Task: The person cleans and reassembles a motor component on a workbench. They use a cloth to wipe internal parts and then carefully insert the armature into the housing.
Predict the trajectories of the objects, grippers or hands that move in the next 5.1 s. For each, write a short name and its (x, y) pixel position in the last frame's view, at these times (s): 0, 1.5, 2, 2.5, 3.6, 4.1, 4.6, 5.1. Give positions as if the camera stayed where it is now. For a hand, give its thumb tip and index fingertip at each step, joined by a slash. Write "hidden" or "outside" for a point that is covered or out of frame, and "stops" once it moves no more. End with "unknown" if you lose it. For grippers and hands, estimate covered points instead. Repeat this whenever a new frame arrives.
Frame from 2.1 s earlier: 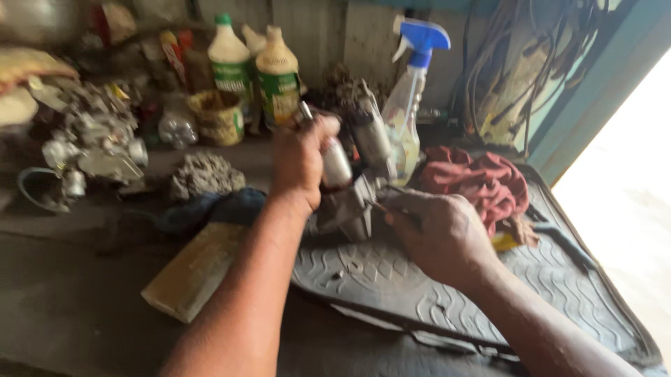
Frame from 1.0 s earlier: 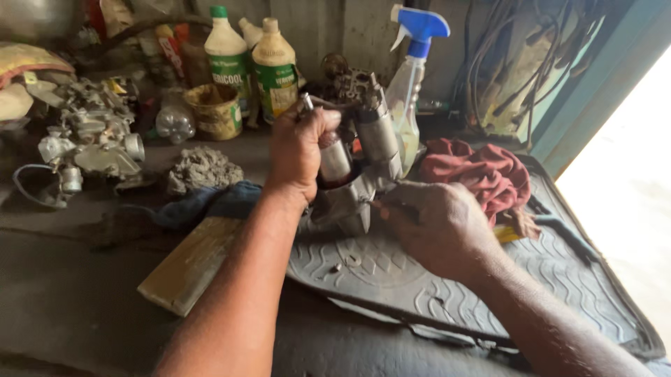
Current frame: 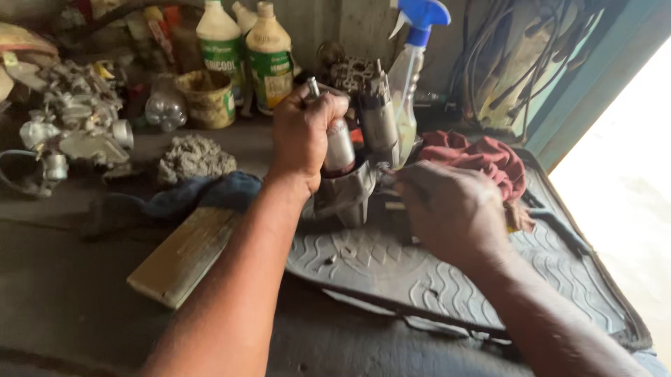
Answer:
metal starter motor assembly: (355, 153) (335, 148) (342, 150) (345, 146) (345, 154) (342, 153) (329, 148) (333, 146)
small wire brush: (404, 181) (435, 276) stops
red cloth rag: (477, 163) (465, 166) (439, 165) (444, 174) (475, 180) (473, 181) (480, 172) (456, 182)
left hand: (337, 103)/(338, 107) (303, 99)/(302, 102) (320, 101)/(320, 104) (322, 101)/(323, 103) (321, 103)/(320, 105) (313, 103)/(312, 103) (290, 105)/(290, 112) (302, 103)/(300, 107)
right hand: (400, 188)/(400, 180) (453, 238)/(450, 231) (440, 155)/(435, 153) (375, 196)/(364, 176) (395, 178)/(392, 170) (386, 180)/(378, 163) (408, 165)/(411, 161) (345, 226)/(367, 156)

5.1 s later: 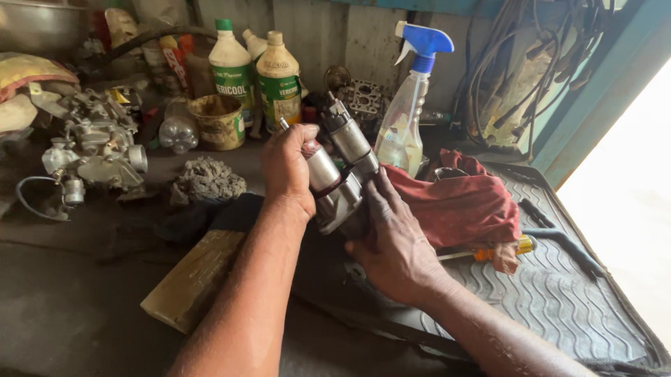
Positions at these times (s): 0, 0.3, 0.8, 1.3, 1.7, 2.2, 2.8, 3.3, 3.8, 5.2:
metal starter motor assembly: (339, 170) (344, 171) (348, 168) (353, 172) (365, 174) (382, 178) (352, 180) (350, 179) (341, 182) (325, 191)
red cloth rag: (461, 207) (461, 207) (461, 207) (473, 208) (434, 201) (467, 200) (480, 211) (477, 203) (472, 212) (470, 203)
left hand: (309, 129)/(307, 132) (315, 127)/(314, 131) (331, 126)/(332, 130) (330, 128)/(329, 133) (355, 130)/(355, 135) (380, 142)/(381, 141) (316, 139)/(327, 129) (315, 130)/(327, 126) (346, 121)/(325, 126) (302, 146)/(323, 128)
right hand: (351, 248)/(372, 179) (354, 242)/(371, 180) (345, 250)/(372, 166) (402, 212)/(400, 194) (454, 172)/(450, 169) (401, 197)/(419, 151) (411, 193)/(412, 192) (395, 199)/(395, 172) (381, 216)/(377, 193) (492, 232)/(489, 220)

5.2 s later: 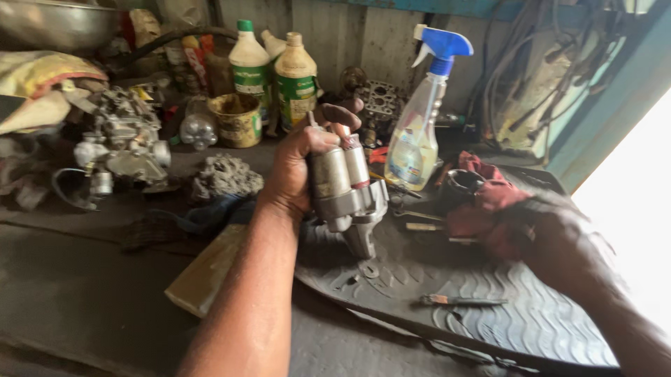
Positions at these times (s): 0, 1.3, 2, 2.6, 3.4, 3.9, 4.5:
metal starter motor assembly: (344, 186) (372, 184) (363, 179) (354, 181) (360, 179) (363, 185) (356, 174)
small wire brush: (463, 302) (419, 224) (403, 217) (396, 221) (402, 215) (411, 214) (388, 208)
red cloth rag: (488, 204) (531, 223) stops
left hand: (323, 142)/(344, 125) (380, 170)/(408, 128) (362, 163)/(395, 113) (363, 152)/(392, 101) (367, 157)/(392, 109) (378, 164)/(400, 111) (355, 145)/(376, 97)
right hand: (509, 234)/(506, 222) (435, 239)/(430, 222) (393, 220)/(390, 208) (391, 226)/(385, 215) (401, 228)/(396, 218) (405, 223)/(400, 209) (389, 224)/(384, 210)

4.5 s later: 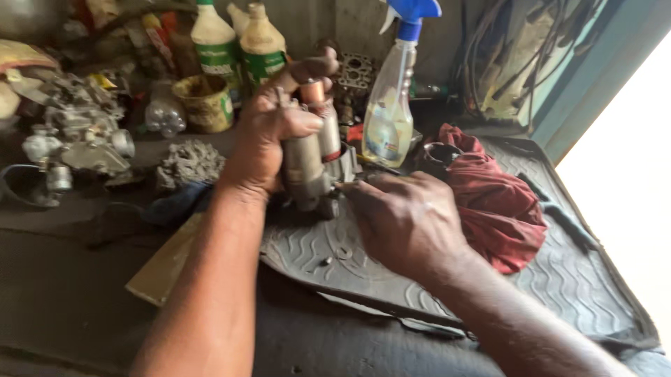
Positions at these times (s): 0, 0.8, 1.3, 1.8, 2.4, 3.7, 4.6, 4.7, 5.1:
small wire brush: (351, 188) (366, 187) (393, 162) (389, 142) (354, 174) (360, 168) (359, 175) (352, 182) (357, 170)
left hand: (306, 123)/(327, 70) (316, 134)/(339, 70) (302, 131)/(321, 66) (298, 133)/(319, 69) (305, 138)/(326, 76) (299, 133)/(319, 69) (304, 134)/(314, 71) (301, 131)/(316, 70) (310, 138)/(325, 73)
right hand: (352, 205)/(347, 191) (363, 196)/(355, 183) (397, 168)/(388, 164) (372, 160)/(374, 154) (343, 184)/(343, 173) (343, 179)/(344, 171) (342, 180)/(352, 171) (338, 184)/(345, 176) (346, 177)/(347, 171)

